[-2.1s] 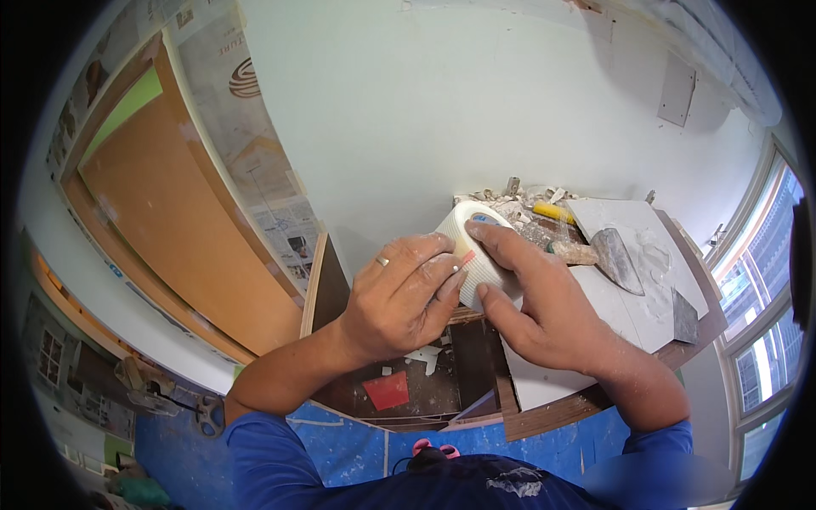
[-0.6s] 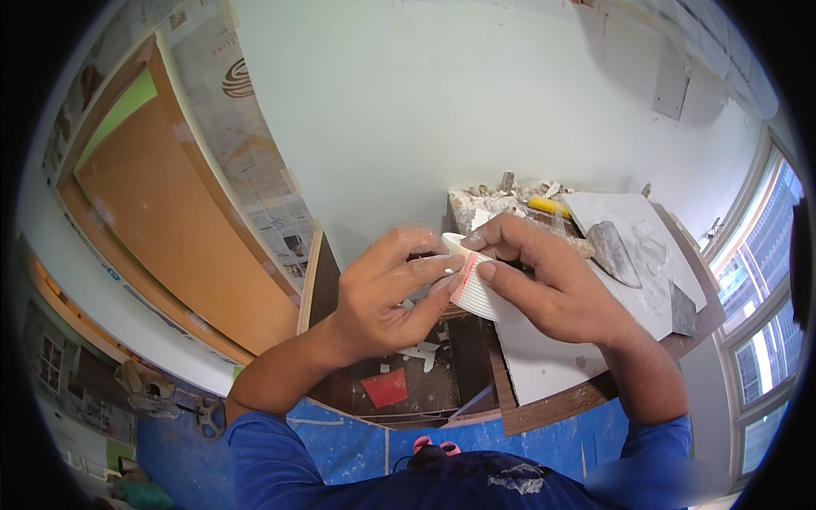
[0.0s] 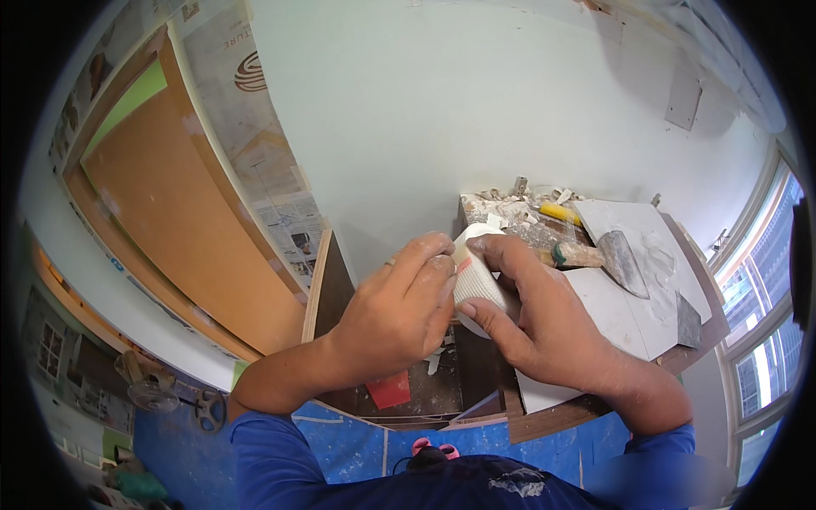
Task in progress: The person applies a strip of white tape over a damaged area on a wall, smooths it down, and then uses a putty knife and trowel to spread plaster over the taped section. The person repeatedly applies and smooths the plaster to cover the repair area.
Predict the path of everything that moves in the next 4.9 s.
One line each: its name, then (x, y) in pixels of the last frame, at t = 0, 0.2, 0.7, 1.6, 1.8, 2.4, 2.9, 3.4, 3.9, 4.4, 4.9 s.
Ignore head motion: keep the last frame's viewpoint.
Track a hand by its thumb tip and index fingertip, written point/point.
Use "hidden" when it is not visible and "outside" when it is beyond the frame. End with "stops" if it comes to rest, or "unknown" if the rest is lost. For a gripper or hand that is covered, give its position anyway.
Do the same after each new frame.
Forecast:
white mesh tape roll: (482, 278) (481, 276) (483, 273) (475, 255) (477, 256) (481, 243) (485, 226) (486, 224) (487, 231) (484, 253) (441, 268)
left hand: (449, 278)/(451, 263) (446, 275)/(448, 256) (447, 268)/(449, 253) (436, 237)/(429, 230) (408, 218)/(418, 209) (445, 268)/(438, 254) (454, 270)/(457, 249) (436, 264)/(441, 256) (442, 263)/(444, 245) (449, 265)/(450, 244) (392, 274)/(393, 246)
right hand: (475, 303)/(483, 250) (475, 298)/(483, 246) (473, 298)/(483, 241) (490, 288)/(490, 207) (490, 288)/(489, 208) (492, 281)/(492, 199) (478, 285)/(492, 193) (473, 296)/(467, 212) (470, 296)/(470, 206) (474, 288)/(497, 181) (437, 298)/(444, 218)

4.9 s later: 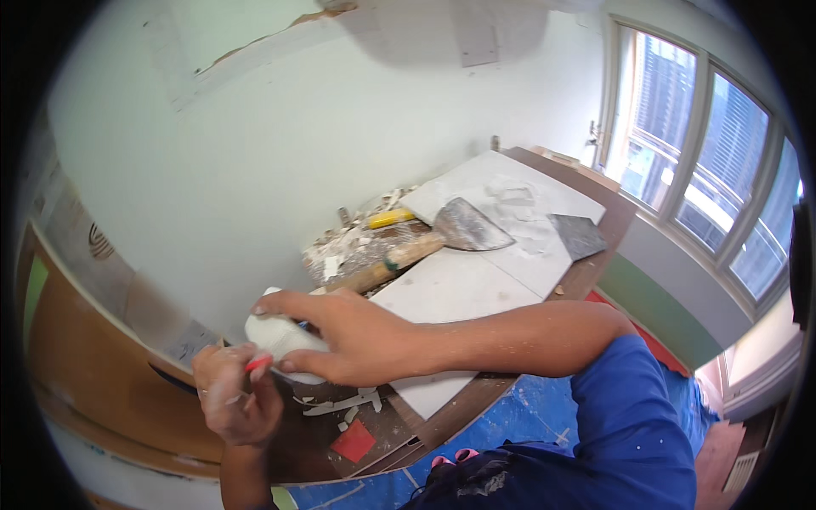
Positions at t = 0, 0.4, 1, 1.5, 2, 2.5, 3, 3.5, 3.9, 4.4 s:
white mesh tape roll: (283, 339) (283, 316) (287, 314) (300, 320) (278, 309) (276, 306) (279, 307) (285, 305) stops
yellow utility knife: (390, 218) (390, 218) (390, 218) (390, 218) (402, 215) (390, 197) (304, 272) (317, 267) (336, 260) (341, 240)
left hand: (255, 361)/(234, 344) (272, 342)/(255, 319) (269, 321)/(262, 300) (293, 321)/(298, 297) (270, 299)/(264, 268) (269, 295)/(261, 267) (279, 302)/(264, 264) (285, 304)/(276, 271) stops
right hand: (291, 365)/(266, 297) (295, 354)/(279, 254) (307, 354)/(292, 263) (315, 344)/(310, 259) (411, 221)/(406, 209) (381, 196)/(379, 186) (330, 274)/(293, 255) (333, 278)/(309, 252) (344, 282)/(318, 247) (341, 271)/(336, 240)

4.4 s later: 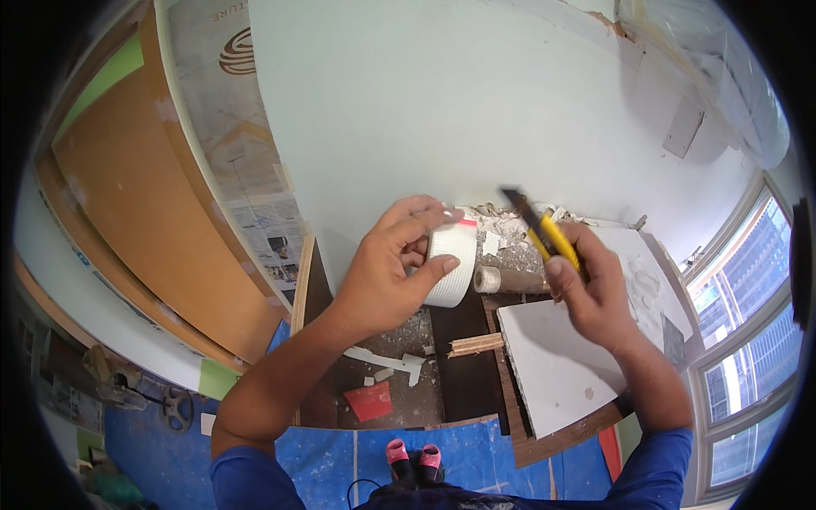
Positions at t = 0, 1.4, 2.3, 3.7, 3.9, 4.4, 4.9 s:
white mesh tape roll: (449, 263) (443, 265) (444, 259) (434, 238) (434, 237) (425, 251) (441, 97)
yellow utility knife: (552, 238) (519, 264) (557, 270) (545, 254) stops
red-edged scrap of mesh tape: hidden (461, 210) (465, 195) (444, 160) (434, 154) (407, 167) (395, 20)
left hand: (452, 259)/(457, 215) (458, 272)/(465, 215) (450, 280)/(452, 199) (442, 271)/(424, 173) (447, 261)/(415, 158) (423, 214)/(391, 157) (477, 132)/(401, 23)
right hand: (542, 268)/(543, 233) (558, 294)/(536, 239) (588, 307)/(575, 256) (473, 246)/(482, 229) (480, 244)/(484, 227) (451, 200)/(453, 187) outside

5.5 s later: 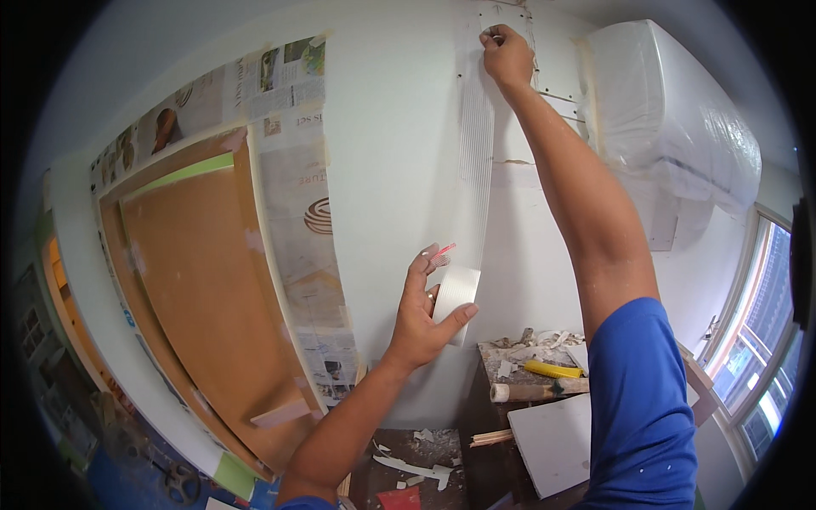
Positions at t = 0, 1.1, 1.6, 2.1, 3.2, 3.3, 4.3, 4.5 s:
white mesh tape roll: (455, 303) (473, 307) stops
red-edged scrap of mesh tape: (445, 252) (460, 196) stops
left hand: (473, 311)/(433, 248) (485, 322)/(471, 282) (480, 322)/(468, 285) (481, 326)/(469, 290) stops
right hand: (483, 37)/(484, 34) (480, 0)/outside (483, 7)/outside (478, 3)/outside (483, 14)/outside (484, 14)/outside (446, 7)/outside (440, 5)/outside

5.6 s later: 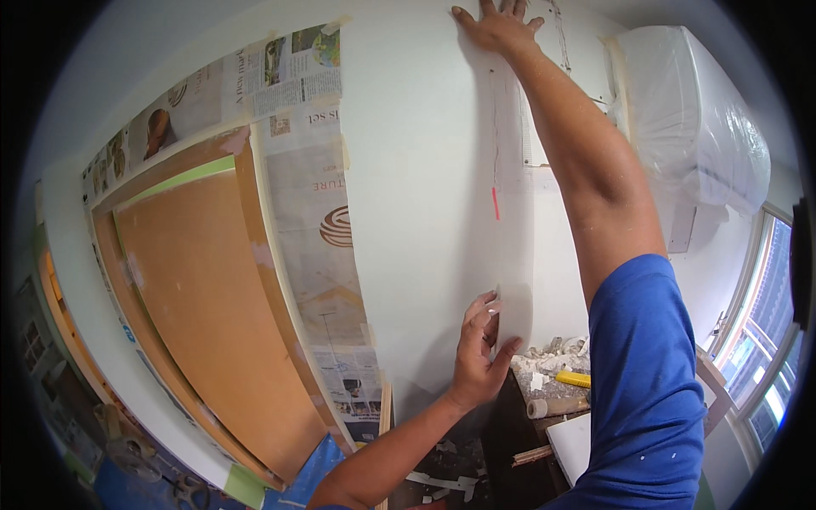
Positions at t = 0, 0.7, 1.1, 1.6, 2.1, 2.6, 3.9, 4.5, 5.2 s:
white mesh tape roll: (513, 319) (506, 316) (511, 314) (510, 316) (512, 321) (493, 286) (549, 327) (538, 358) (542, 359)
left hand: (517, 340)/(499, 302) (506, 333)/(487, 292) (500, 319)/(481, 284) (503, 309)/(478, 274) (509, 293)/(475, 256) (499, 213)/(469, 212) (533, 300)/(510, 285) (529, 329)/(503, 321) (490, 262)/(493, 236)
right hand: (454, 9)/outside (516, 169)/(526, 187) (503, 188)/(518, 215) (496, 188)/(512, 207) (496, 190)/(510, 202) (495, 190)/(510, 204) (493, 181)/(512, 195) (497, 190)/(513, 200) (498, 197)/(522, 213)

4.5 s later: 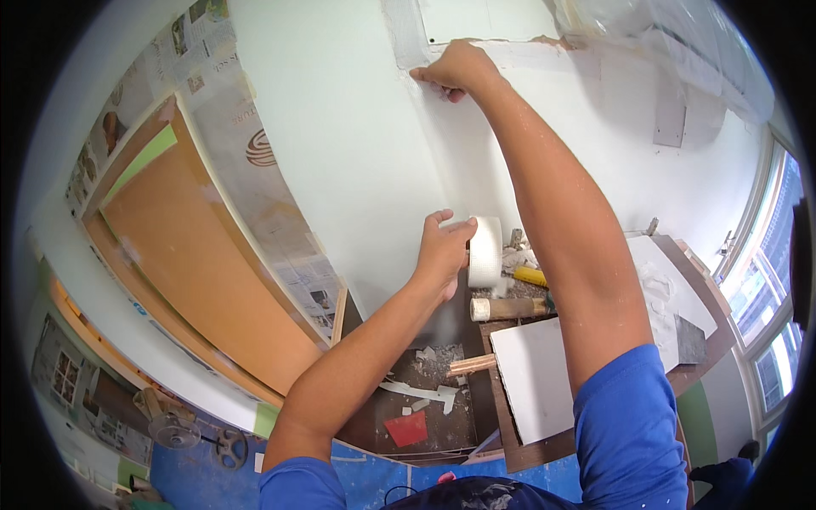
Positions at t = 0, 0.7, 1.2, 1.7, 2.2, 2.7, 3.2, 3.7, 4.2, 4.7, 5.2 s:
flat gray metal scraper: (690, 342) (690, 342) (690, 342) (690, 342) (690, 342) (707, 333) (441, 68) (425, 74) (425, 70) (421, 73) (432, 76)
left hand: (476, 221)/(453, 214) (413, 151)/(411, 123) (409, 73)/(419, 40) (419, 71)/(438, 42) (405, 64)/(430, 43) (412, 74)/(398, 55) (425, 90)/(416, 100) (423, 91)/(417, 98) (437, 86)/(434, 87) (453, 91)/(435, 79) (445, 164)/(437, 162)
right hand: (418, 79)/(441, 85) (422, 85)/(454, 97) (421, 93)/(449, 101) (432, 92)/(464, 102) (702, 286)/(715, 277) (713, 336)/(718, 325) (472, 67)/(484, 67) (457, 65)/(456, 65) (461, 63)/(457, 58) (460, 65)/(455, 61) (460, 74)/(462, 73)

